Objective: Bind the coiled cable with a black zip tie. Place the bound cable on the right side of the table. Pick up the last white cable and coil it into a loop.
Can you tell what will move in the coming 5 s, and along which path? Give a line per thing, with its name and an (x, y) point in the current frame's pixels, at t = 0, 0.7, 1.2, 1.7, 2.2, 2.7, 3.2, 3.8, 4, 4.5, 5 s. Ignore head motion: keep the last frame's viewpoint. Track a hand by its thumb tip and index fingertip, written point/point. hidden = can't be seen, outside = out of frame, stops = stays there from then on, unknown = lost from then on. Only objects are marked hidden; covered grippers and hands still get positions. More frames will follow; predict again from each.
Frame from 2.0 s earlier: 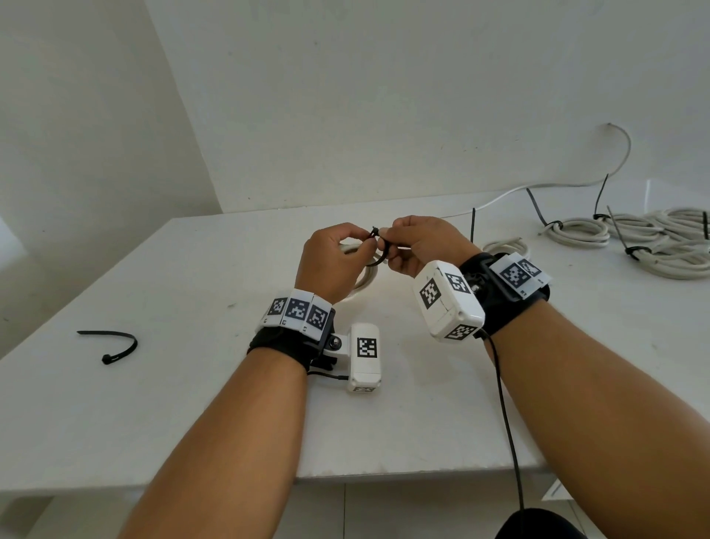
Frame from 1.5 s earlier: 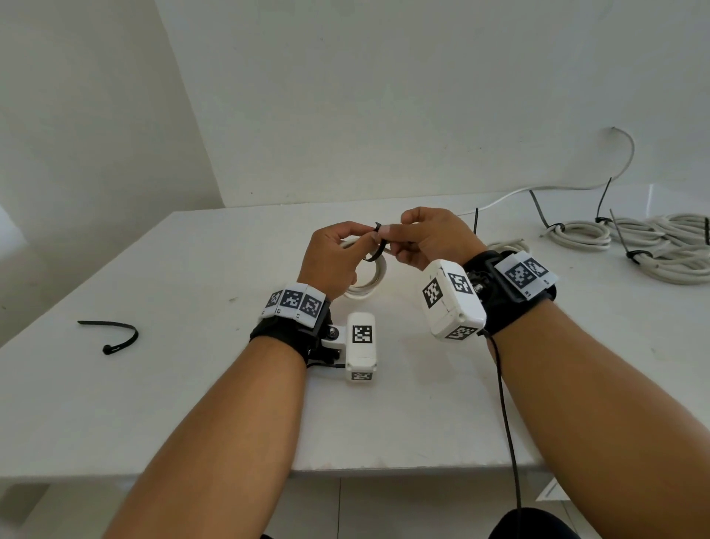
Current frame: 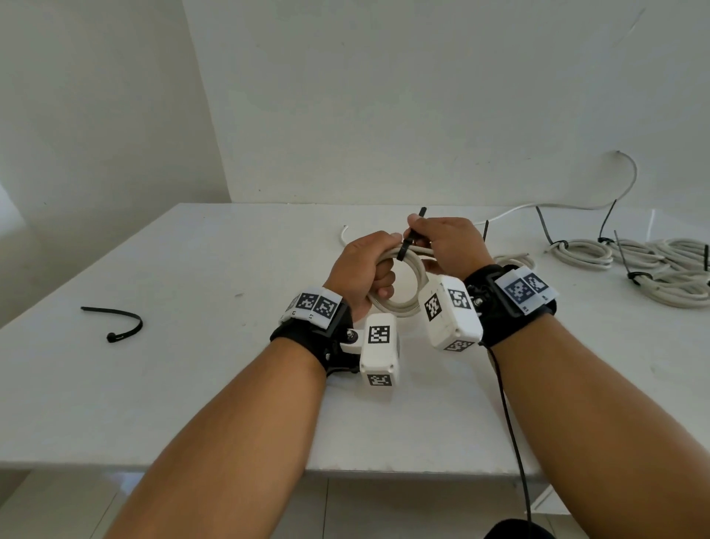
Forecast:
coiled white cable: (401, 282) (382, 266) (501, 266) (581, 253) (579, 283) (585, 280) (591, 278) stops
black zip tie: (410, 236) (385, 229) (508, 212) (567, 244) (553, 266) stops
long white cable: (518, 207) (518, 207) (518, 207) (518, 207) (518, 207) (518, 207) (486, 209) (506, 213) (505, 218) (366, 241) (373, 244)
left hand: (394, 239)/(383, 257) (361, 228)/(374, 231) (397, 252)/(381, 254) (402, 296)/(349, 259) (396, 301)/(348, 260) (356, 293)/(308, 253) (355, 296)/(310, 256) (377, 204)/(366, 224) (363, 173)/(364, 180) (329, 194)/(337, 212) (362, 244)/(357, 270)
right hand: (411, 214)/(404, 237) (391, 218)/(381, 250) (505, 230)/(509, 260) (575, 265)/(602, 264) (573, 253)/(590, 256) (364, 240)/(377, 233) (349, 244)/(356, 248) (410, 200)/(411, 204) (435, 197)/(433, 201) (378, 254)/(376, 261) (371, 252)/(372, 252)

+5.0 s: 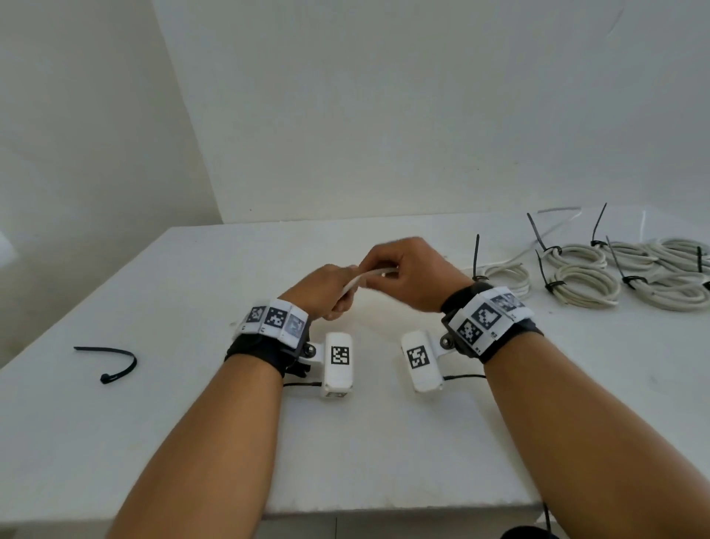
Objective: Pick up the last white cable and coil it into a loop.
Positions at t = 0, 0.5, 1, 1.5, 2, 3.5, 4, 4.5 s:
long white cable: (361, 277) (353, 243) (330, 282) (360, 284) (366, 274) (365, 279) (324, 252) (317, 263)
left hand: (354, 267)/(350, 294) (344, 231)/(332, 269) (289, 221)/(303, 241) (345, 261)/(347, 294) (365, 252)/(342, 286) (365, 250)/(338, 283) (296, 211)/(313, 250) (313, 224)/(322, 250)
right hand: (362, 277)/(363, 276) (389, 247)/(388, 258) (352, 291)/(350, 300) (360, 284)/(353, 285) (375, 252)/(369, 253) (377, 247)/(380, 250) (370, 268)/(372, 276) (358, 290)/(361, 291)

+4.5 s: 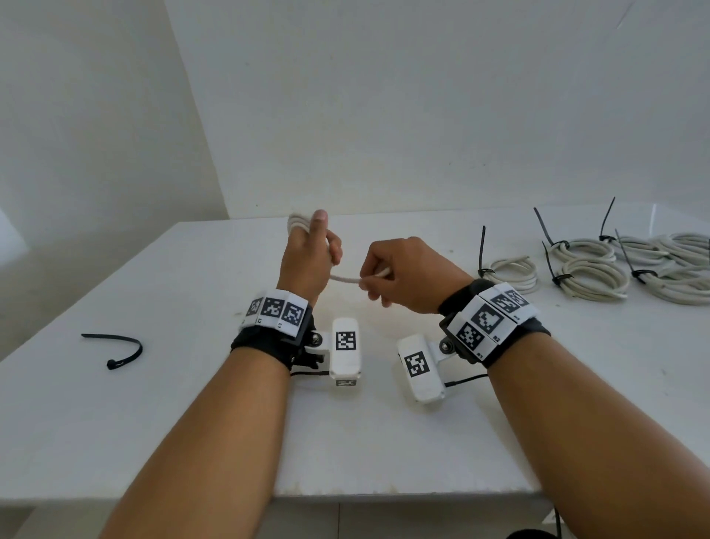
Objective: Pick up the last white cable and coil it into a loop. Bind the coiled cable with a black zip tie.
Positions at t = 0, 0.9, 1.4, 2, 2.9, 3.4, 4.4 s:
long white cable: (322, 250) (378, 291) (372, 284) (383, 280) (369, 257) (310, 266) (65, 333)
black zip tie: (131, 340) (131, 340) (131, 340) (131, 340) (131, 340) (131, 340) (161, 302)
left hand: (318, 213)/(327, 240) (385, 247)/(353, 277) (362, 208)/(358, 274) (384, 230)/(351, 265) (349, 211)/(350, 250) (304, 224)/(296, 249) (56, 299)/(19, 323)
right hand: (362, 278)/(366, 279) (374, 235)/(360, 247) (373, 230)/(374, 240) (392, 223)/(386, 234) (374, 235)/(376, 231) (318, 241)/(316, 240) (196, 304)/(197, 308)

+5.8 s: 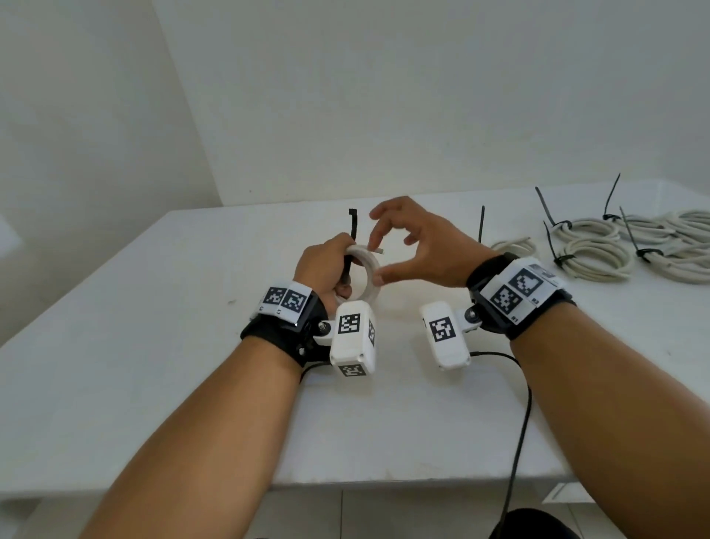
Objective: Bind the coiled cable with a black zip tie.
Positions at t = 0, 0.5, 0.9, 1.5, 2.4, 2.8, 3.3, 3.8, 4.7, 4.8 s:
long white cable: (361, 275) (372, 276) (353, 268) (366, 285) (357, 278) (356, 280) (354, 282) (358, 274) (369, 284) (381, 278)
black zip tie: (353, 233) (353, 225) (340, 233) (381, 244) (367, 246) (368, 247) (374, 255) (376, 251) (387, 245) (401, 233)
left hand: (353, 249)/(359, 263) (362, 246)/(361, 257) (342, 240)/(341, 251) (374, 232)/(379, 247) (354, 233)/(357, 245) (356, 235)/(358, 246) (369, 238)/(365, 245) (372, 236)/(373, 239) (379, 238)/(383, 249) (384, 232)/(390, 251)
right hand: (371, 280)/(370, 245) (363, 260)/(365, 257) (359, 236)/(364, 235) (384, 218)/(391, 222) (374, 229)/(369, 232) (375, 232)/(372, 234) (379, 242)/(380, 250) (374, 242)/(385, 247) (395, 213)/(392, 230) (416, 202)/(411, 219)

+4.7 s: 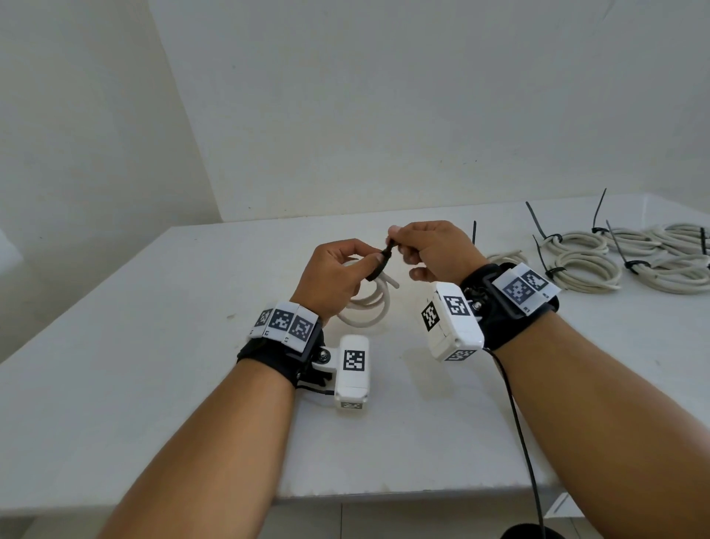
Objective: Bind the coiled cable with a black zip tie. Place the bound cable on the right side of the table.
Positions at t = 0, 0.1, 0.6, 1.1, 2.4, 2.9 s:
long white cable: (366, 298) (378, 292) (378, 293) (382, 287) hidden hidden
black zip tie: (383, 260) (396, 249) (396, 241) (399, 235) (450, 196) (459, 221)
left hand: (375, 254)/(379, 264) (380, 247)/(386, 266) (373, 251)/(374, 268) (392, 262)/(390, 266) (341, 295)/(302, 259) (341, 296)/(302, 259)
right hand: (390, 229)/(388, 245) (410, 218)/(406, 235) (387, 227)/(383, 246) (389, 227)/(386, 252) (467, 219)/(470, 217) (477, 240)/(481, 240)

